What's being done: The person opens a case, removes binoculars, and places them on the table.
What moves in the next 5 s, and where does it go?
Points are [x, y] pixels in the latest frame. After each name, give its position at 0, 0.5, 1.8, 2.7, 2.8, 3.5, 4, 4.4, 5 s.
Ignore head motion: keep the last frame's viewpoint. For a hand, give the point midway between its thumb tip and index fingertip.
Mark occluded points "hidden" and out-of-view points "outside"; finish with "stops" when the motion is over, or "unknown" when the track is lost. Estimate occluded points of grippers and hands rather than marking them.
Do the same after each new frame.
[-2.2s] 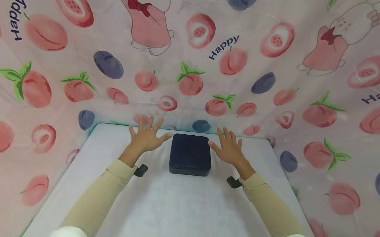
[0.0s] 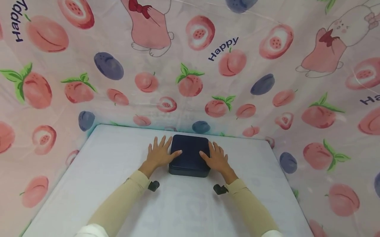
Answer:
dark blue square case lid: [189, 153] [189, 153] [191, 153] [191, 154] [191, 153] [187, 149] [178, 146] [172, 145] [163, 143]
left hand: [177, 144] [176, 143] [173, 151] [174, 152] [174, 151] [169, 145] [160, 142] [154, 141] [145, 139]
right hand: [206, 146] [207, 147] [208, 154] [209, 157] [210, 156] [205, 148] [197, 144] [192, 143] [184, 140]

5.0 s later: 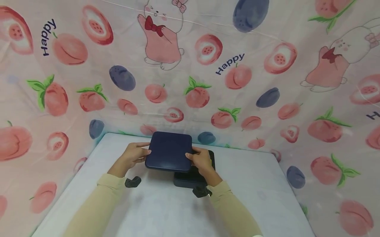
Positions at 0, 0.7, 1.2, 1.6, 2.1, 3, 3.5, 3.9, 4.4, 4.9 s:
dark blue square case lid: [169, 151] [162, 150] [154, 152] [150, 153] [147, 155] [143, 161] stops
left hand: [152, 148] [144, 148] [136, 149] [133, 150] [130, 152] [126, 157] [127, 157] [127, 157] [126, 157] [126, 153]
right hand: [190, 150] [182, 148] [175, 149] [172, 151] [169, 154] [166, 162] [165, 162] [165, 162] [164, 163] [164, 157]

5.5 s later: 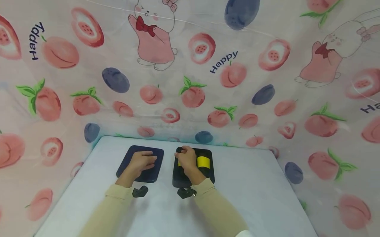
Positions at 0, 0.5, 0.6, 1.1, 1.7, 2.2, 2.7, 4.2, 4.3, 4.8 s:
yellow and black binoculars: [194, 163] [194, 163] [194, 163] [193, 162] [193, 162] [193, 163] [193, 161] [200, 155] [202, 155] [212, 155]
left hand: [154, 155] [176, 163] stops
right hand: [179, 150] [196, 155] [195, 157] [191, 163] [192, 164] [192, 162] [192, 162] [198, 156] [200, 156] [210, 156]

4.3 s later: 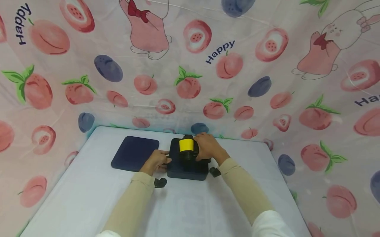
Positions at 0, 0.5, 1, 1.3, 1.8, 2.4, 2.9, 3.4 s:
yellow and black binoculars: [197, 147] [206, 147] [216, 147] [222, 148] [229, 149] [229, 153] [229, 155] [229, 158]
right hand: [195, 149] [204, 148] [214, 149] [220, 149] [228, 151] [228, 154] [228, 158] [228, 159]

